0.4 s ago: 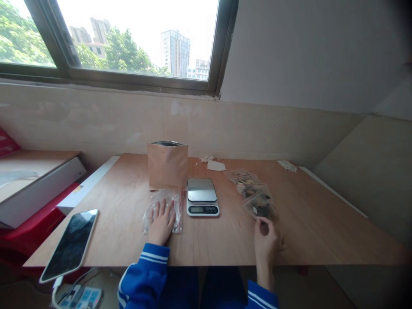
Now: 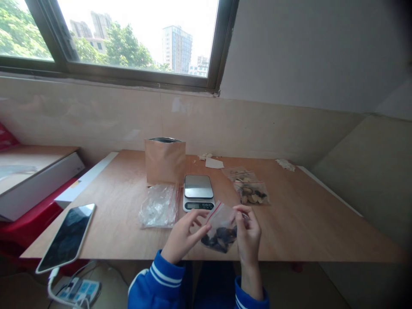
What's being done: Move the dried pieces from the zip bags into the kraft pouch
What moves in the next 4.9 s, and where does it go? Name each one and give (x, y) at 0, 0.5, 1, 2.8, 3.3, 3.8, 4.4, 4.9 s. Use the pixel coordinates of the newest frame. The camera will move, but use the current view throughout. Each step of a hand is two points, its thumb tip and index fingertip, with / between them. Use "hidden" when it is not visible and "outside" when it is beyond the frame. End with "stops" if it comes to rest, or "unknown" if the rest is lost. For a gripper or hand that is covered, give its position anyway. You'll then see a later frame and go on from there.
clear zip bag with red seal: (221, 228) (185, 202) (185, 215) (176, 191) (176, 195) (172, 192) (167, 189) (167, 189)
bunch of dark dried pieces: hidden hidden hidden hidden (178, 193) (177, 189) (185, 165) (166, 130)
left hand: (207, 225)/(209, 215) (190, 208)/(191, 211) (195, 212)/(195, 220) (166, 188)/(173, 187) (167, 189)/(173, 189) (165, 191)/(173, 190) (162, 192)/(169, 189) (162, 192)/(169, 190)
right hand: (237, 210)/(235, 211) (194, 214)/(192, 213) (197, 211)/(194, 213) (180, 183)/(177, 184) (172, 200)/(169, 193) (176, 193)/(172, 193) (178, 166)/(181, 167) (163, 133)/(163, 132)

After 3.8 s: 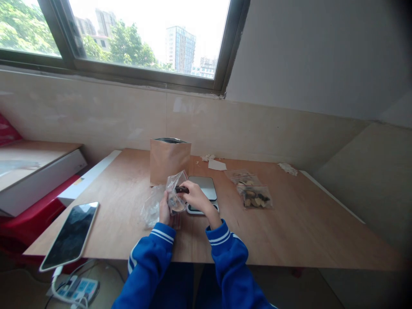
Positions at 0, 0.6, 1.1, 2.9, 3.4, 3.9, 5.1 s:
bunch of dark dried pieces: (182, 190) (191, 166) (172, 131) hidden hidden hidden hidden
bunch of dark dried pieces: hidden hidden hidden hidden hidden (174, 197) (171, 135)
right hand: (181, 194)/(177, 193) (185, 167)/(187, 168) (169, 134)/(169, 132) (176, 222)/(168, 209) (170, 218)/(170, 210) (175, 205)/(170, 204) (173, 135)/(172, 132)

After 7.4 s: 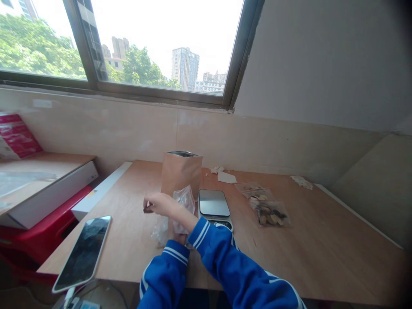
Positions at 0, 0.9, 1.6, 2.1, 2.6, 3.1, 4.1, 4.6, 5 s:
clear zip bag with red seal: (183, 206) (183, 210) (207, 218) (184, 226) stops
clear zip bag with red seal: (271, 214) (271, 214) (271, 214) (271, 214) (276, 215) (249, 233) (219, 231) (223, 236) (229, 241)
left hand: (186, 206)/(192, 204) (176, 207)/(184, 201) (192, 207)/(196, 207) (167, 208)/(162, 200) (185, 220)/(185, 208) (219, 238)/(213, 211) (214, 231)/(214, 236) (216, 232)/(213, 244) (210, 235)/(210, 246)
right hand: (148, 201)/(146, 201) (182, 155)/(179, 150) (225, 191)/(217, 191) (257, 212)/(257, 208) (266, 215)/(267, 208) (257, 230)/(254, 221) (218, 236)/(213, 237) (220, 238)/(212, 240) (236, 230)/(230, 232)

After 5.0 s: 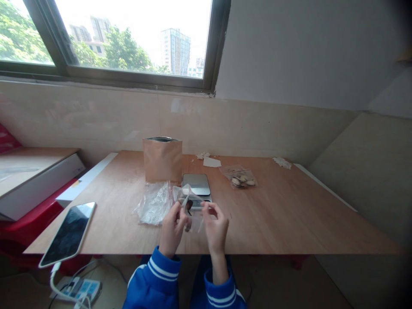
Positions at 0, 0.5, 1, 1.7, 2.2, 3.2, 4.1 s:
clear zip bag with red seal: (192, 209) (194, 215) (202, 207) (201, 204) (201, 205) (207, 205) (209, 202)
bunch of dark dried pieces: hidden hidden hidden (199, 202) (200, 199) (204, 191) (159, 135)
left hand: (183, 209)/(183, 218) (185, 204)/(185, 215) (187, 196)/(185, 205) (201, 206)/(201, 203) unknown
right hand: (207, 203)/(203, 206) (211, 201)/(196, 199) (206, 202)/(188, 204) (210, 201)/(198, 195) (210, 202)/(198, 196) (210, 203)/(207, 200) (214, 202)/(211, 196)

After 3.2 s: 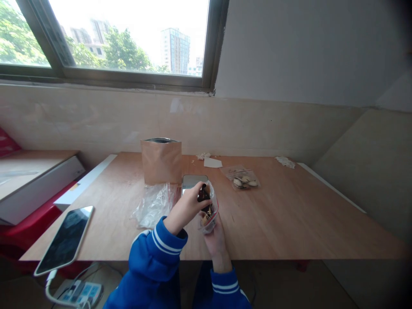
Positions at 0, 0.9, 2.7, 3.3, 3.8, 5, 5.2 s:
clear zip bag with red seal: (207, 209) (210, 208) (215, 207) (214, 207) (206, 202) stops
bunch of dark dried pieces: (203, 194) (157, 137) hidden hidden hidden hidden hidden
left hand: (211, 201)/(210, 193) (163, 141)/(164, 135) (215, 208)/(216, 204) unknown
right hand: (211, 207)/(208, 203) (215, 205)/(212, 199) (220, 206)/(213, 197) (220, 203)/(211, 196) (216, 198)/(206, 193) stops

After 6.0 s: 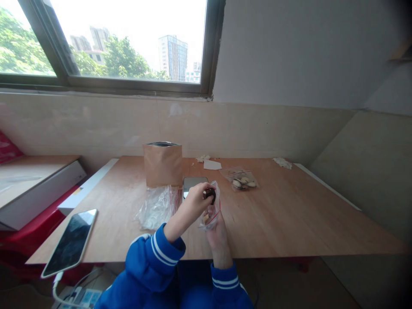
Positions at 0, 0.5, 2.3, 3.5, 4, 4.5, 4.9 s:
clear zip bag with red seal: (212, 206) (214, 208) (215, 202) (215, 203) (216, 205) (220, 211) (217, 218)
bunch of dark dried pieces: (210, 195) (171, 135) hidden hidden hidden hidden hidden
bunch of brown dried slices: hidden (210, 219) hidden (162, 136) hidden hidden hidden
left hand: (211, 197)/(216, 192) (174, 137)/(173, 130) (216, 207)/(219, 209) (162, 137)/(166, 132) (166, 146)/(172, 145) (211, 200)/(211, 204) (210, 206)/(209, 213)

